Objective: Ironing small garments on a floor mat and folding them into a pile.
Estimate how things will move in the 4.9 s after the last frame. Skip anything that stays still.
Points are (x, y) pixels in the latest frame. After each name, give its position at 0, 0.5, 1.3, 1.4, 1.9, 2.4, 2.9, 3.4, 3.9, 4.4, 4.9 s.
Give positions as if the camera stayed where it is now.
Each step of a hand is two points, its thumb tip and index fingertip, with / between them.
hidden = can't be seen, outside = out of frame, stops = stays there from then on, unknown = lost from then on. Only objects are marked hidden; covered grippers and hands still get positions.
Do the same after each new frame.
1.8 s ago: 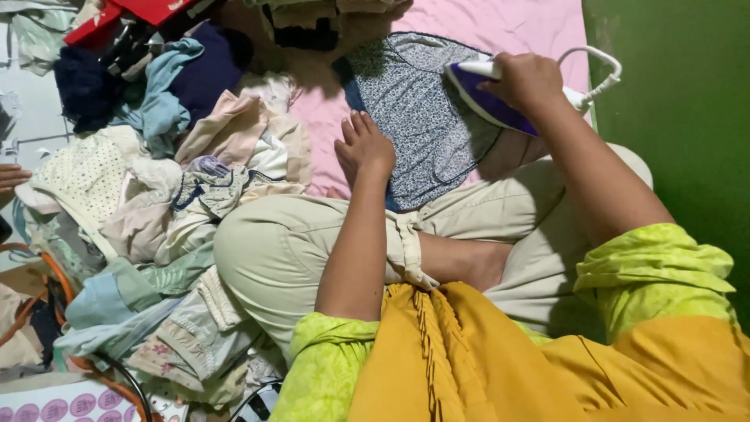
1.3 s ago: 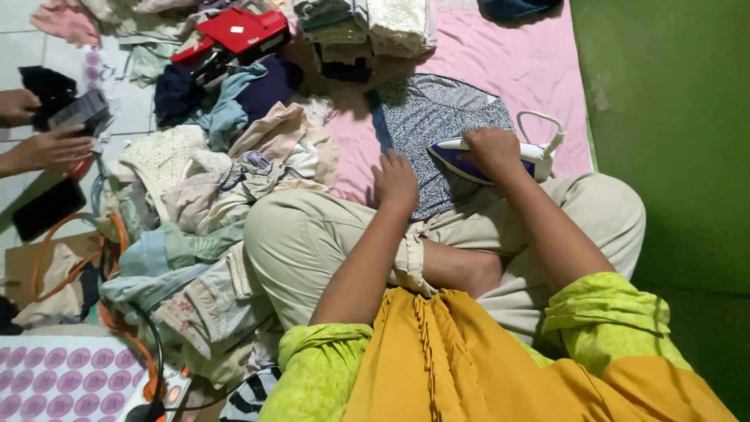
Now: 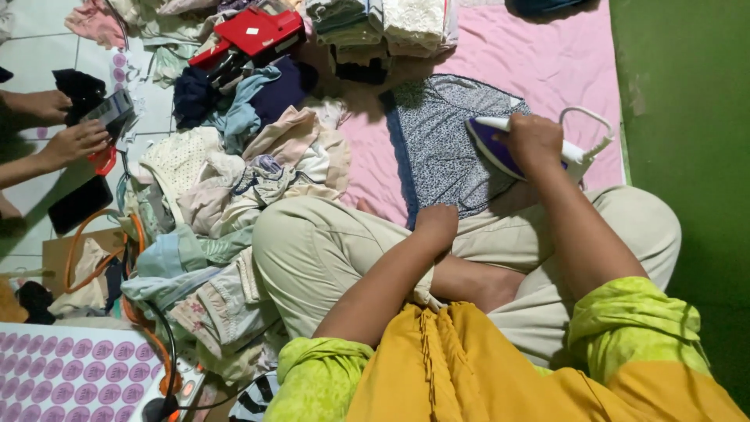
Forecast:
purple and white iron: (520, 148) (540, 139) (550, 105) (565, 95) (558, 73) (558, 72) (567, 69) stops
blue floral underwear: (450, 143) (451, 144) (456, 144) (454, 143) (456, 141) (457, 141) (456, 141) (431, 141) (430, 150) stops
left hand: (448, 219)/(446, 220) (447, 214)/(450, 213) (449, 207)/(452, 206) (450, 205)/(452, 207) (454, 201)/(453, 207) (446, 213)/(450, 210) (444, 214)/(440, 214) (407, 165)/(404, 157) (398, 164)/(401, 156) (412, 168)/(400, 147) (433, 172)/(401, 139)
right hand: (499, 136)/(518, 128) (519, 119)/(542, 117) (536, 75)/(569, 77) (565, 58)/(588, 73) (575, 64)/(600, 51) (571, 84)/(587, 75) (515, 145)/(526, 131) (424, 195)/(420, 173) (450, 199)/(460, 174) (445, 173)/(456, 155) (430, 72)/(440, 86)

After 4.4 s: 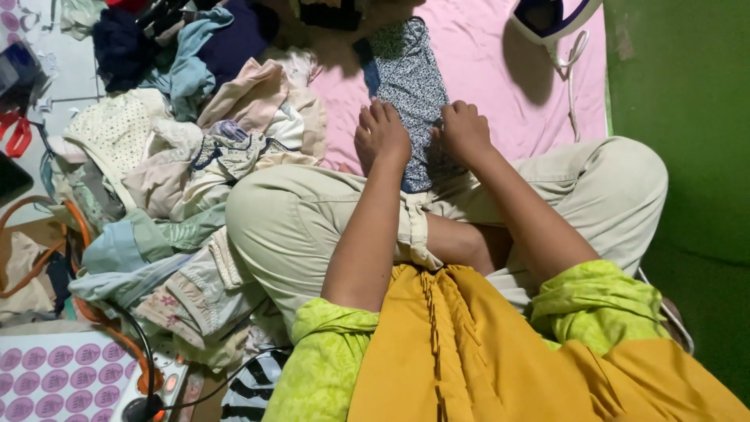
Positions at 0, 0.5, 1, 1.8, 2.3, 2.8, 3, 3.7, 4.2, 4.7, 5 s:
purple and white iron: (555, 14) (555, 14) (555, 14) (557, 6) (474, 92) (463, 106) (461, 92) (455, 83) (452, 118) (450, 95) (453, 81)
blue floral underwear: (414, 100) (415, 96) (409, 94) (416, 99) (409, 107) (399, 101) (397, 99) (396, 99) (403, 84) (398, 98) (400, 97)
left hand: (400, 128)/(385, 104) (422, 131)/(385, 95) (421, 127)/(382, 95) (424, 128)/(378, 98) (376, 116)/(371, 118) (380, 128)/(369, 92) (375, 109)/(362, 94) (380, 123)/(363, 91) (387, 127)/(364, 95) (390, 132)/(361, 95) (379, 121)/(361, 93)
right hand: (434, 132)/(445, 111) (416, 14)/(425, 30) (404, 47)/(407, 34) outside (453, 73)/(467, 68) (427, 83)/(446, 70) (427, 67)/(446, 56) (421, 57)/(440, 45) (416, 113)/(420, 94) (425, 72)/(434, 55) (422, 62)/(439, 42)

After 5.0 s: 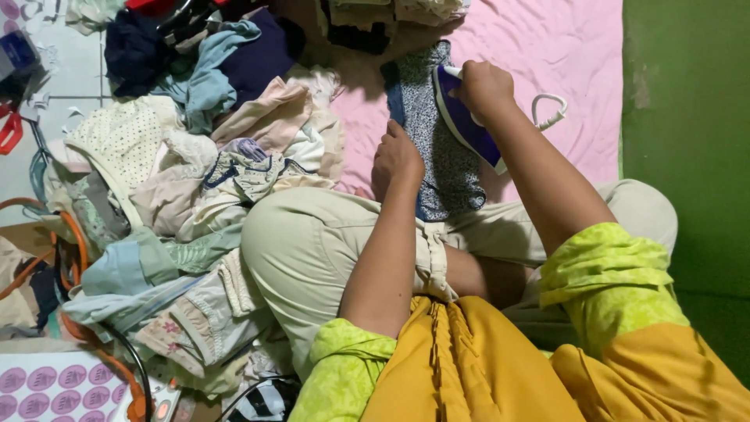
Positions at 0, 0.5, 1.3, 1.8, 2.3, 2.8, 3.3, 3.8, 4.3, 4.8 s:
purple and white iron: (476, 115) (497, 168) (497, 165) (478, 143) (475, 119) (501, 105) (559, 59) (545, 83) stops
blue floral underwear: (428, 131) (436, 141) (437, 132) (430, 127) (433, 128) (438, 128) (443, 131) (447, 142) (439, 142) (445, 143)
left hand: (404, 153)/(388, 123) (399, 159)/(392, 137) (414, 147)/(416, 124) (434, 154)/(408, 115) (430, 154)/(408, 111) (436, 154)/(411, 110) (439, 157)/(415, 112) (422, 173)/(412, 157) (417, 206)/(410, 191) (415, 211)/(413, 205)
right hand: (452, 97)/(471, 80) (467, 170)/(469, 149) (471, 163)/(474, 144) (462, 128)/(468, 114) (452, 100)/(466, 92) (480, 82)/(501, 79) (564, 49)/(582, 55) (551, 90)/(571, 88) (474, 211)/(482, 192) (474, 237)/(471, 215)

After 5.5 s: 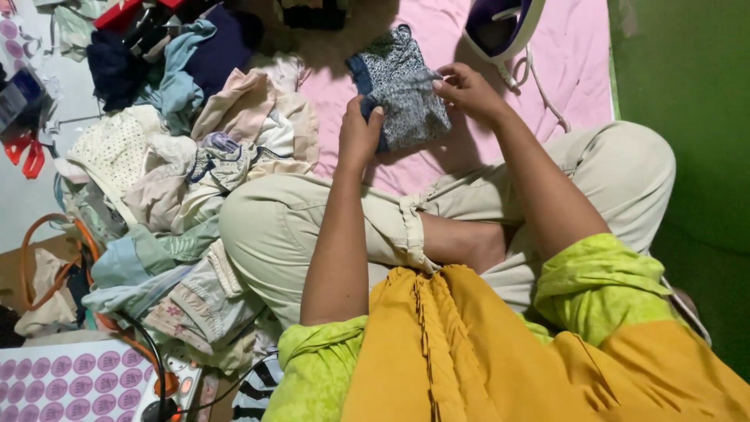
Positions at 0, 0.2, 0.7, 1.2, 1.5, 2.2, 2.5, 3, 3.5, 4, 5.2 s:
purple and white iron: (503, 26) (503, 26) (503, 26) (503, 26) (503, 26) (501, 28) (474, 53) (451, 117) (460, 101) (485, 103) (442, 67)
left hand: (377, 108)/(361, 97) (383, 119)/(358, 106) (376, 124)/(349, 103) (370, 133)/(359, 110) (402, 149)/(385, 117) (395, 147)/(369, 115) (395, 145)/(367, 116) (393, 148)/(363, 118) (392, 147)/(362, 117) (392, 148)/(363, 117) (386, 148)/(368, 110)
right hand: (435, 89)/(433, 81) (427, 92)/(433, 90) (432, 111)/(436, 89) (448, 124)/(447, 110) (399, 144)/(406, 107) (502, 25)/(538, 7) (451, 41)/(470, 16) (414, 115)/(426, 96) (423, 94)/(440, 76) (444, 98)/(463, 76) (402, 61)/(418, 40)

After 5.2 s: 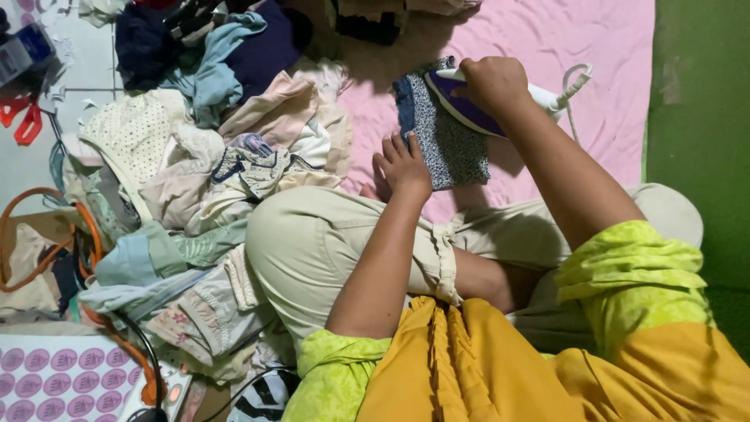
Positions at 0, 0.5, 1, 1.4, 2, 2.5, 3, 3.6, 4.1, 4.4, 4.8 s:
purple and white iron: (486, 102) (495, 93) (584, 61) (581, 52) (574, 56) stops
blue floral underwear: (441, 131) (443, 126) (446, 125) (446, 127) (447, 122) (448, 124) (451, 141) (449, 158) (450, 159) (448, 159) (440, 160)
left hand: (422, 175)/(409, 134) (422, 175)/(410, 133) (420, 170)/(410, 134) (430, 174)/(409, 133) (413, 96)/(400, 93) (403, 70)/(394, 77) (408, 101)/(418, 85) (427, 186)/(433, 188) (439, 182)/(433, 143) (443, 182)/(421, 138) (433, 187)/(408, 144)
right hand: (453, 92)/(472, 74) (465, 71)/(486, 60) (589, 26)/(616, 35) (588, 55)/(613, 51) (575, 53)/(605, 39) (446, 69)/(452, 56) (484, 107)/(485, 106) (496, 183)/(494, 174) (473, 136)/(480, 139) (482, 134)/(485, 132) (436, 180)/(457, 136)

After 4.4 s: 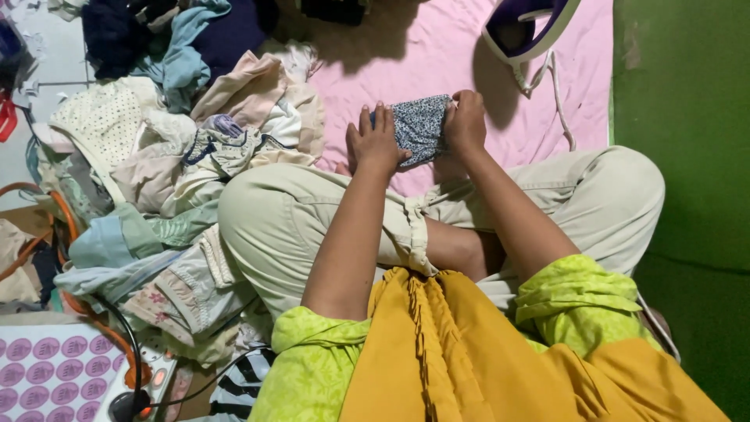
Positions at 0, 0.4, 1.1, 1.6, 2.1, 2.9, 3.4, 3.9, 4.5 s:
purple and white iron: (529, 26) (529, 26) (529, 26) (529, 26) (529, 26) (465, 134) (476, 120) (483, 107) (465, 124)
left hand: (411, 152)/(388, 110) (402, 157)/(376, 116) (386, 132)/(373, 131) (397, 141)/(393, 118) (398, 160)/(370, 114) (367, 151)/(366, 114) (370, 146)/(365, 114) stops
right hand: (449, 104)/(452, 102) (404, 150)/(423, 106) (405, 160)/(424, 109) (406, 156)/(422, 108) (487, 88)/(507, 81) (432, 133)/(444, 125) (441, 115)/(462, 99) (452, 94)/(478, 80) (437, 124)/(445, 105)

